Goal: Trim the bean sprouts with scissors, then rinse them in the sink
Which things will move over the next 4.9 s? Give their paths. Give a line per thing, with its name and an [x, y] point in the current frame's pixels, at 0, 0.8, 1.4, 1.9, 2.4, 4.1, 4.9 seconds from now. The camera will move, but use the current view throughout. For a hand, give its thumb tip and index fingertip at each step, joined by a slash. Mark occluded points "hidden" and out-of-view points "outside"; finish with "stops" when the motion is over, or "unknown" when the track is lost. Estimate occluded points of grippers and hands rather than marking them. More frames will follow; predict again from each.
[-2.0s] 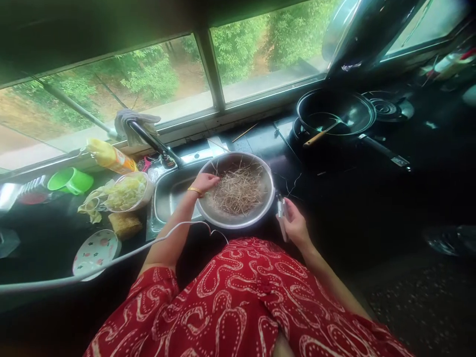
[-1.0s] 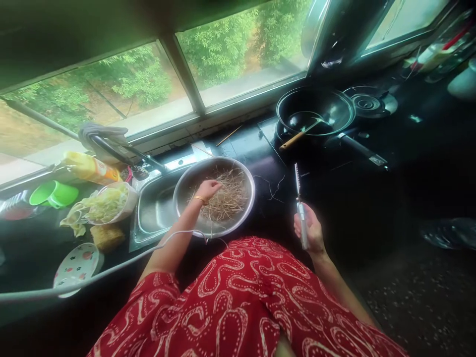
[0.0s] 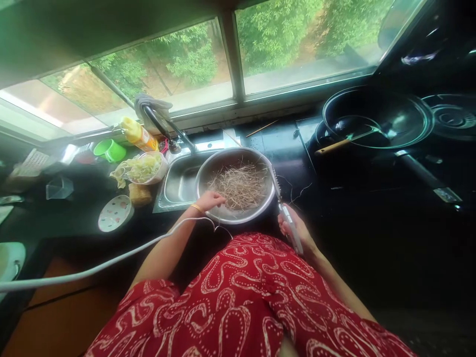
white-handled kitchen scissors: [283, 210] [322, 222] [359, 257] [319, 231] [305, 232] [281, 234] [236, 215]
few thin bean sprouts: hidden hidden hidden hidden hidden [241, 155] [225, 169]
left hand: [226, 200]/[224, 207] [267, 185]/[268, 184] [292, 197]/[291, 198] [244, 183]/[243, 184] [265, 149]/[267, 149] [240, 143]/[241, 147] [221, 167]/[225, 164]
right hand: [283, 222]/[280, 205] [321, 232]/[316, 217] [355, 266]/[346, 250] [316, 243]/[313, 227] [302, 243]/[302, 225] [281, 244]/[278, 230] [231, 218]/[234, 219]

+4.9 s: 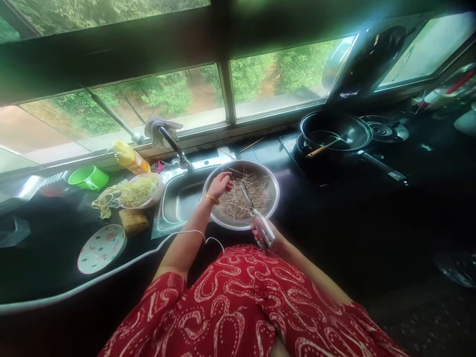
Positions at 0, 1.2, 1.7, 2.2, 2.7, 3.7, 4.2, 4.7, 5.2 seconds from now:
white-handled kitchen scissors: [256, 216] [251, 212] [272, 216] [267, 219] [254, 212] [247, 214] [265, 213] [286, 213] [283, 212]
left hand: [230, 177]/[232, 174] [230, 195]/[231, 200] [238, 176]/[238, 178] [229, 171]/[227, 175] [231, 172]/[241, 187] [233, 199]/[238, 192] [254, 183]/[255, 183] unknown
right hand: [254, 218]/[253, 221] [245, 216]/[247, 211] [265, 220]/[270, 210] [260, 223]/[260, 210] [254, 221]/[251, 214] [240, 217]/[241, 211] unknown

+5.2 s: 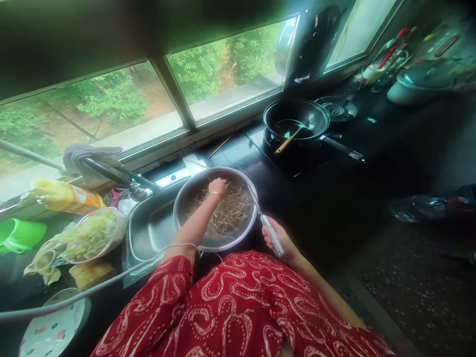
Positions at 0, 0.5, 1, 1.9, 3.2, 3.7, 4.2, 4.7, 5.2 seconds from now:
white-handled kitchen scissors: [264, 220] [248, 220] [244, 223] [240, 215] [236, 218] [252, 225] [262, 222] [260, 220] [270, 223]
long bean sprout: hidden [205, 178] [176, 180] [200, 214] [200, 220] hidden hidden hidden hidden
left hand: [227, 184]/[227, 185] [203, 175]/[203, 178] [156, 169]/[159, 172] [187, 210]/[190, 210] [186, 216]/[189, 218] [201, 208]/[202, 209] [201, 186]/[202, 186] [203, 197]/[205, 196] [202, 177]/[201, 179]
right hand: [262, 227]/[261, 217] [248, 231]/[243, 223] [245, 232]/[243, 228] [244, 211]/[234, 219] [238, 215]/[230, 222] [245, 230]/[250, 217] [259, 231]/[256, 219] [258, 231]/[256, 218] [269, 233]/[266, 221]

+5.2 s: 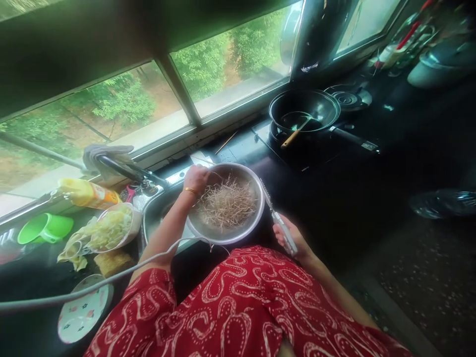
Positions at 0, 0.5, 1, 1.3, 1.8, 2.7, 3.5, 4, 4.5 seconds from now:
white-handled kitchen scissors: [276, 217] [270, 212] [276, 214] [280, 213] [285, 213] [258, 219] [259, 220] [226, 218] [239, 225]
long bean sprout: hidden hidden hidden hidden hidden [210, 162] [201, 167] [199, 195] [198, 199]
left hand: [209, 172]/[207, 175] [206, 204]/[207, 202] [211, 201]/[209, 200] [252, 189]/[249, 186] [224, 163]/[223, 166] [202, 139]/[205, 139] [179, 149]/[181, 150] [182, 186]/[184, 187] [189, 191]/[190, 190]
right hand: [275, 226]/[272, 215] [269, 222]/[267, 210] [274, 223]/[273, 213] [278, 222]/[276, 212] [285, 222]/[282, 215] [258, 215]/[259, 225] [262, 222]/[259, 229] [229, 214]/[225, 225] [236, 226]/[240, 231]

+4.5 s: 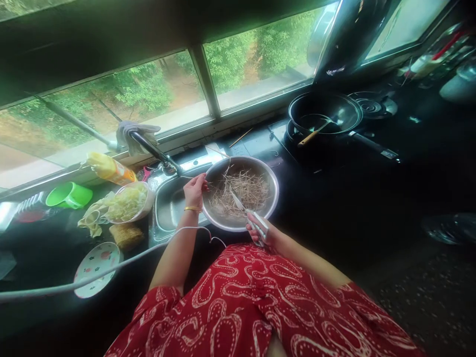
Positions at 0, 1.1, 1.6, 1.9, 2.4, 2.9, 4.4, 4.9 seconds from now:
white-handled kitchen scissors: [248, 214] [279, 210] [275, 210] [272, 209] [273, 209] [290, 209] [334, 208] [317, 207]
left hand: [205, 175]/[206, 175] [222, 165]/[221, 170] [223, 190]/[225, 190] [234, 224]/[235, 225] [202, 158]/[205, 165] [252, 199]/[250, 192] unknown
right hand: [245, 214]/[248, 220] [279, 217]/[276, 214] [276, 215]/[274, 215] [274, 215]/[271, 213] [275, 214]/[270, 211] [292, 214]/[285, 209] [337, 213]/[328, 210] [322, 212]/[312, 208]

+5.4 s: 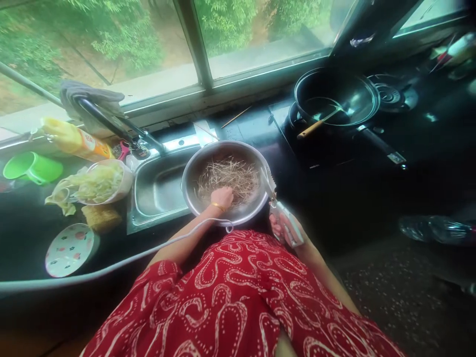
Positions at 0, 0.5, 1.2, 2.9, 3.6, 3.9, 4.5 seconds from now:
white-handled kitchen scissors: [274, 204] [265, 210] [237, 195] [267, 210] [259, 214] [252, 213] [230, 202]
long bean sprout: hidden [218, 158] [225, 192] hidden hidden hidden hidden
long bean sprout: hidden hidden hidden [196, 132] [184, 139] [195, 157] [201, 185]
left hand: [233, 196]/[230, 196] [218, 172]/[220, 174] [222, 195]/[225, 198] [207, 139]/[208, 144] [178, 127]/[183, 135] [171, 145]/[177, 150] [204, 184]/[207, 185]
right hand: [279, 215]/[272, 205] [268, 218]/[260, 209] [243, 198]/[231, 195] [261, 219]/[262, 205] [261, 220]/[254, 221] [256, 223]/[248, 224] [225, 200]/[226, 204]

